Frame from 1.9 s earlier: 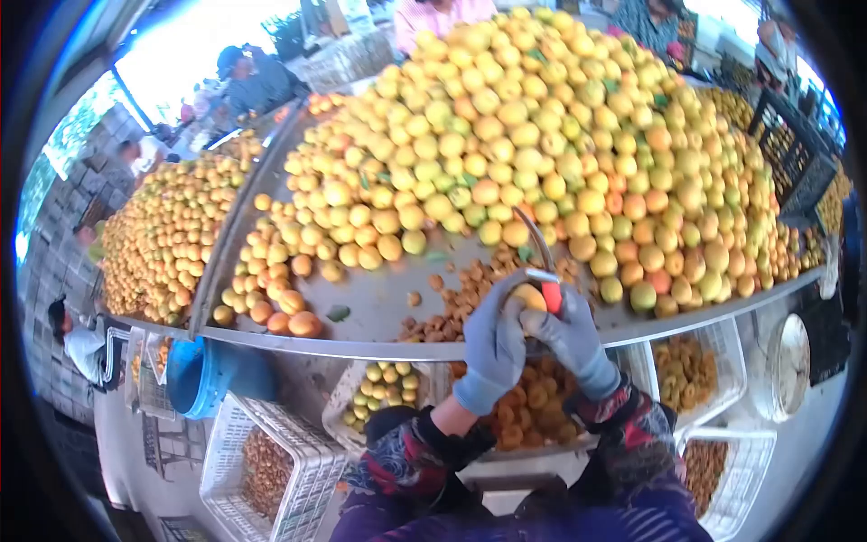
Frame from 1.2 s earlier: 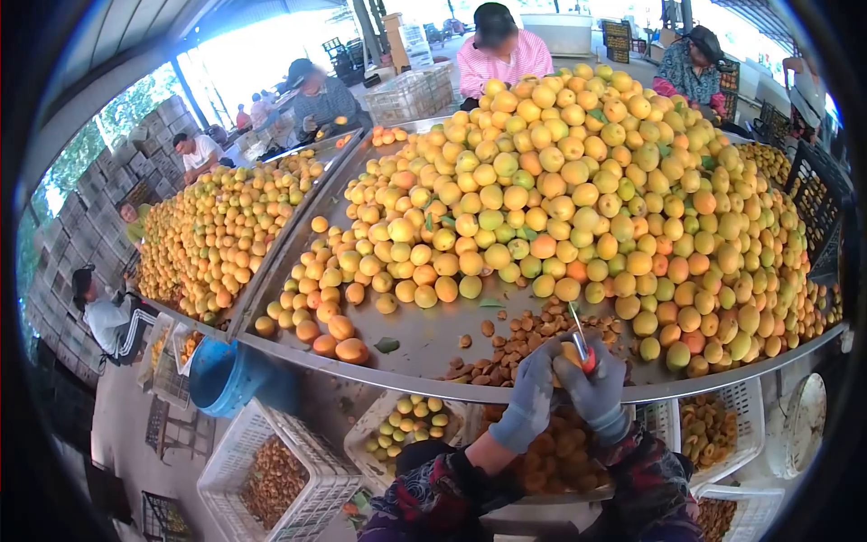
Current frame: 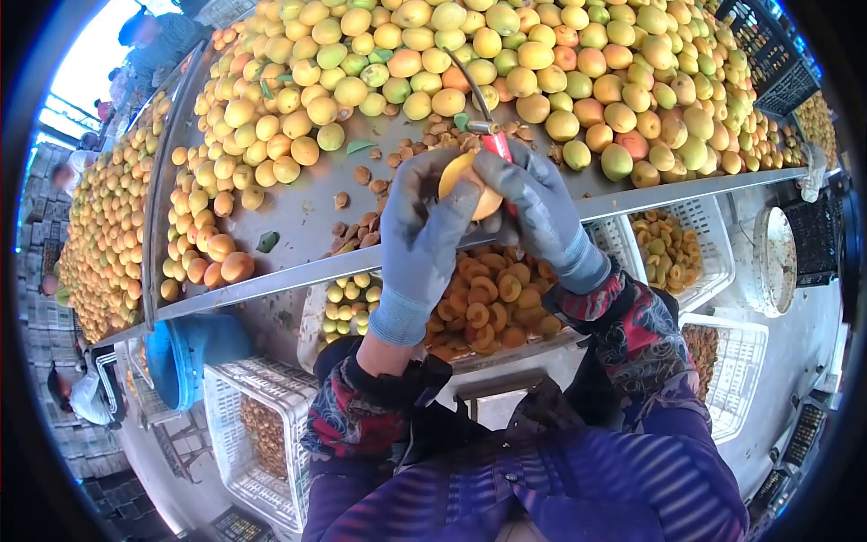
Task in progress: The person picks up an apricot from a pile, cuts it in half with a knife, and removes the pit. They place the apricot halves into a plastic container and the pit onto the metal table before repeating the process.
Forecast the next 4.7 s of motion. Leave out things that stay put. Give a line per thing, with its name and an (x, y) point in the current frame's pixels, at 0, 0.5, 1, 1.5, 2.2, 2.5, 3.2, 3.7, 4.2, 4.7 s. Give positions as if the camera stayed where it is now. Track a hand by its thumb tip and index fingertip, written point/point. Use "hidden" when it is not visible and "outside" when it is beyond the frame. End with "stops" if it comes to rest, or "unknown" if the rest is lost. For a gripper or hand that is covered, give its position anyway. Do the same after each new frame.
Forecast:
red-handled curved knife: (490, 126) (499, 128) (497, 128) (509, 135) (515, 155) (512, 144) (513, 139) (511, 142) (494, 150) (505, 143)
orange apricot half: (469, 186) (487, 194) (468, 198) (494, 197) (498, 221) (495, 207) (499, 202) (493, 211) (475, 210) (491, 214)
brown apricot pit: (477, 182) (488, 189) (463, 198) hidden hidden hidden hidden hidden hidden hidden
left hand: (461, 188)/(449, 157) (485, 203)/(478, 160) (423, 176)/(453, 160) (481, 216)/(477, 167) (491, 221)/(479, 177) (493, 209)/(483, 170) (488, 198)/(489, 163) (482, 200)/(491, 173) (450, 163)/(460, 166) (434, 174)/(436, 152)
right hand: (489, 157)/(471, 179) (511, 159)/(479, 195) (486, 172)/(474, 186) (514, 159)/(500, 197) (509, 181)/(511, 224) (496, 167)/(500, 196) (504, 180)/(502, 169) (497, 175)/(502, 172) (482, 180)/(498, 183) (500, 184)/(489, 199)

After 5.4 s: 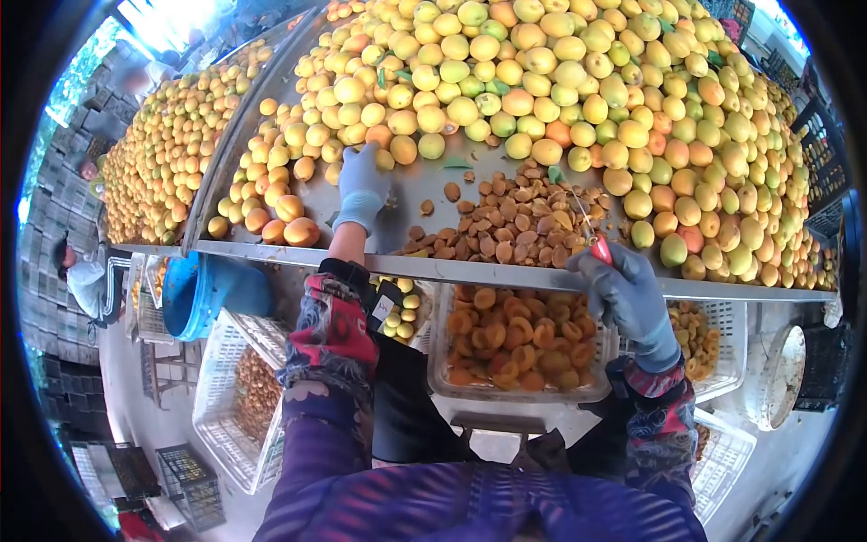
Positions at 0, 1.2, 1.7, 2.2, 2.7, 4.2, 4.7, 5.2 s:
red-handled curved knife: (593, 234) (579, 213) (554, 224) (529, 207) (529, 188) (561, 209) (554, 209) (549, 213)
yellow-green apricot: (382, 159) (745, 229) (831, 269) (766, 281) (749, 194) (584, 190) (539, 166) (508, 175)
left hand: (387, 171)/(376, 144) (529, 204)/(550, 180) (531, 205)/(547, 196) (507, 197)/(523, 201) (523, 186)/(536, 194) (504, 179)/(530, 151) (512, 183)/(524, 143) (526, 200)/(528, 146)
right hand: (593, 261)/(575, 267) (593, 233)/(560, 239) (563, 239)/(551, 238) (533, 223)/(527, 220) (536, 209)/(538, 211) (574, 234)/(558, 247) (572, 231)/(541, 248) (566, 244)/(541, 229)

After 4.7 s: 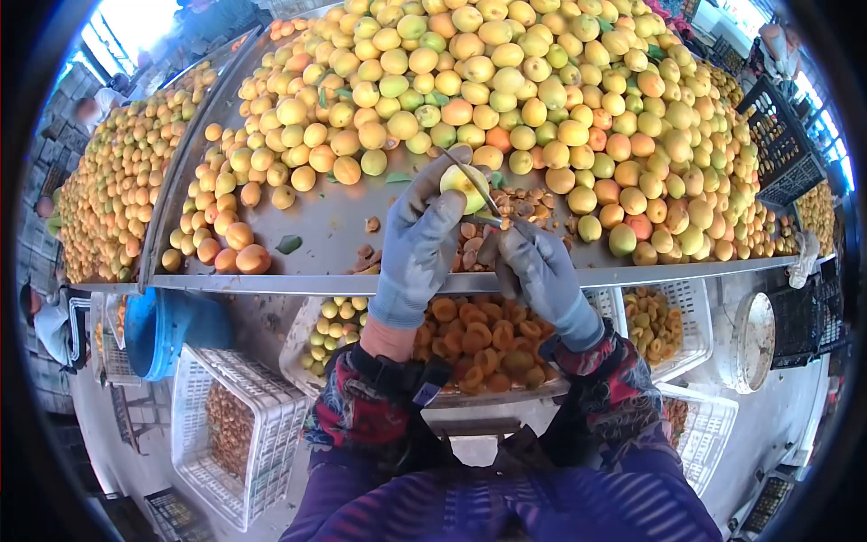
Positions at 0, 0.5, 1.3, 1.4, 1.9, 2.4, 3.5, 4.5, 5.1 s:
red-handled curved knife: (497, 214) (493, 219) (475, 234) (485, 237) (488, 221) (496, 227) (492, 232) (471, 245) (528, 186)
yellow-green apricot: (463, 188) (463, 194) (477, 194) (474, 189) (464, 193) (464, 197) (455, 200) (459, 194) (514, 221)
left hand: (453, 194)/(463, 153) (469, 209)/(467, 156) (492, 214)/(475, 155) (468, 202)/(463, 160) (478, 215)/(461, 164) (462, 213)/(473, 177) (455, 214)/(453, 167) (460, 208)/(452, 160) (522, 239)/(513, 187)
right hand: (516, 234)/(488, 253) (512, 247)/(487, 235) (482, 250)/(479, 230) (497, 249)/(486, 234) (496, 243)/(489, 254) (503, 248)/(490, 259) (501, 250)/(488, 268) (498, 244)/(481, 236) (518, 216)/(508, 199)

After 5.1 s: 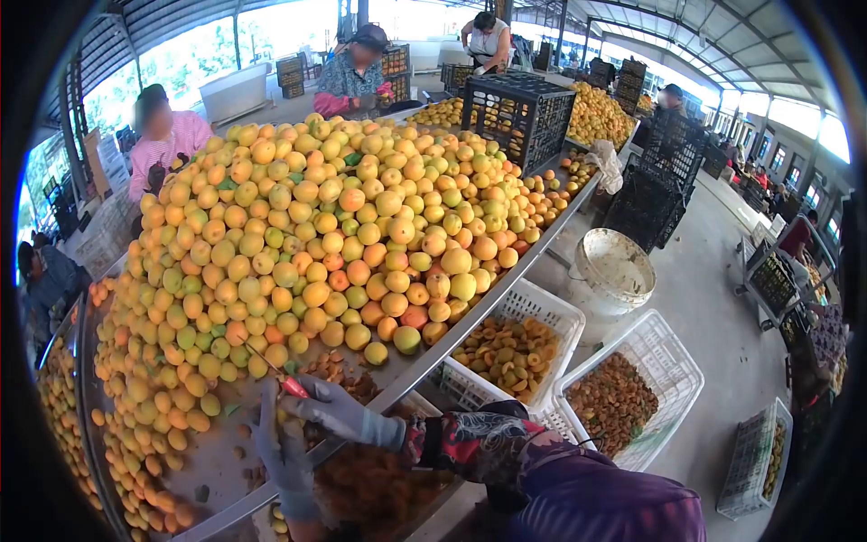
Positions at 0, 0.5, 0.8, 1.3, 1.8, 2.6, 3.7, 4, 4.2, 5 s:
red-handled curved knife: (282, 378) (284, 387) (286, 396) (282, 377) (298, 368) (508, 301) (298, 331) (306, 328) (310, 328) (318, 324)
yellow-green apricot: (286, 409) (289, 418) (291, 426) (283, 427) (278, 419) (288, 410) (306, 411) (307, 406) (310, 404) (303, 399)
yellow apricot half: hidden hidden hidden (290, 409) (307, 404) (505, 329) hidden hidden hidden hidden
brown apricot pit: hidden hidden hidden (285, 427) (279, 419) (290, 411) (309, 415) (311, 410) (313, 407) (305, 403)
left hand: (291, 421)/(269, 389) (273, 421)/(268, 395) (277, 418)/(274, 398) (251, 418)/(275, 405) (254, 413)/(273, 394) (291, 420)/(278, 389) (322, 421)/(304, 385) (324, 419)/(296, 381) (326, 419)/(295, 378) (314, 410)/(299, 377)
right hand: (286, 404)/(280, 393) (285, 412)/(288, 408) (287, 417)/(294, 406) (284, 394)/(284, 394) (307, 377)/(301, 405) (505, 311)/(503, 304) (307, 332)/(285, 364) (316, 321)/(298, 354) (320, 319)/(302, 350) (328, 313)/(306, 338)

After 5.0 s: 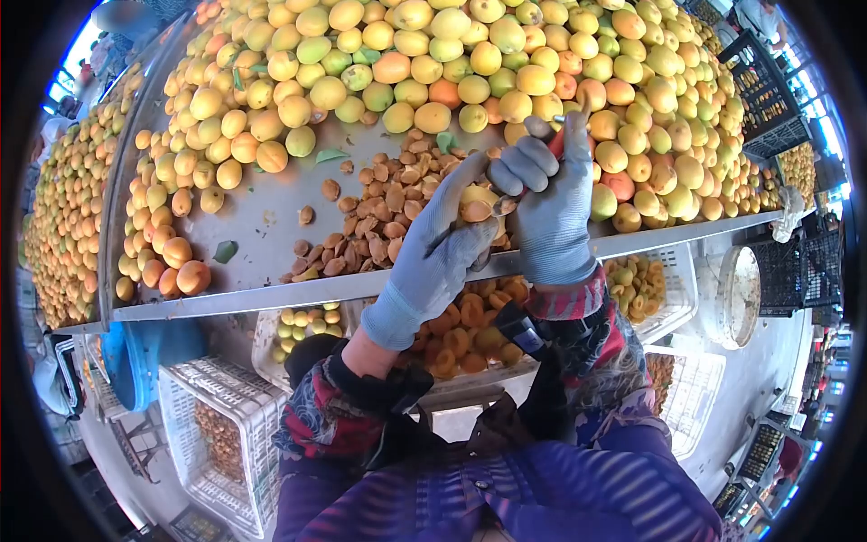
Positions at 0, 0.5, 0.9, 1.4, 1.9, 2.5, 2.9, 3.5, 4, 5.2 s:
red-handled curved knife: (569, 122) (480, 153) (450, 187) (717, 248) (710, 222) (613, 192) (597, 194) (489, 220) (465, 231) (455, 237)
yellow-green apricot: (477, 205) (448, 218) (446, 225) (690, 274) hidden hidden hidden hidden hidden hidden
yellow-orange apricot: (272, 156) (272, 156) (272, 156) (272, 156) (268, 155) (273, 160) (286, 168) (415, 178) (423, 186) (414, 206)
left hand: (489, 231)/(486, 169) (432, 187)/(447, 169) (418, 208)/(417, 183) (410, 199)/(399, 161) (277, 169)/(254, 139) (281, 166)/(257, 147) (241, 169)/(289, 142) (371, 169)/(428, 152) (387, 184)/(434, 166) (445, 241)/(418, 154)
right hand: (591, 119)/(541, 127) (467, 172)/(463, 177) (459, 224)/(476, 204) (697, 267)/(696, 263) (691, 245)/(675, 224) (605, 213)/(576, 214) (598, 209)/(560, 208) (518, 244)/(473, 255) (490, 256)/(456, 271) (469, 272)/(441, 268)

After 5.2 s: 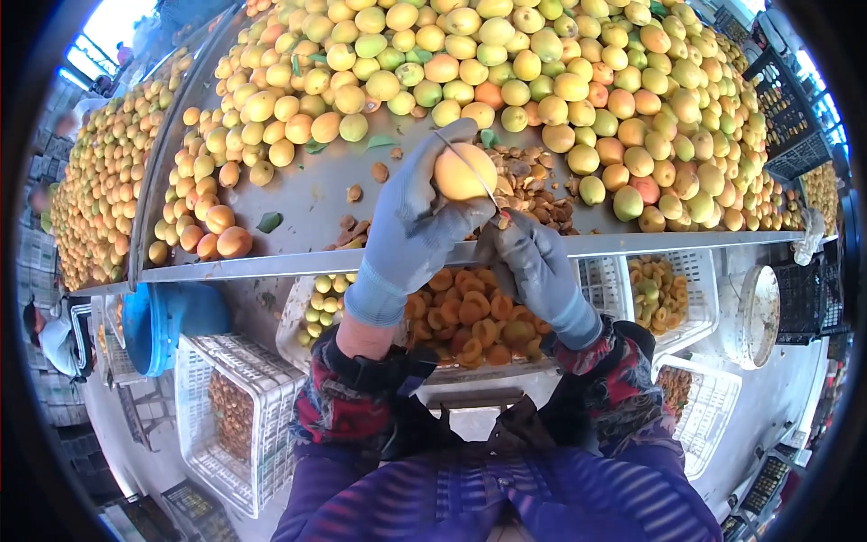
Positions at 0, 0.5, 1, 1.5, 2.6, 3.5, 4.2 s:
red-handled curved knife: (497, 209) (505, 213) (510, 217) (513, 218) (578, 187) (537, 171) (556, 208)
yellow-orange apricot: (465, 173) (475, 174) (477, 172) (477, 179) (450, 176) (503, 224) (484, 207)
left hand: (492, 201)/(471, 131) (480, 198)/(477, 147) (476, 189)/(484, 154) (482, 195)/(492, 159) (471, 188)/(464, 137) (490, 184)/(504, 178) (468, 184)/(500, 163)
right hand: (508, 238)/(482, 238) (532, 233)/(496, 245) (529, 235)/(499, 260) (526, 233)/(501, 258) (561, 227)/(519, 231) (509, 193)/(511, 195) (562, 220)/(531, 229)

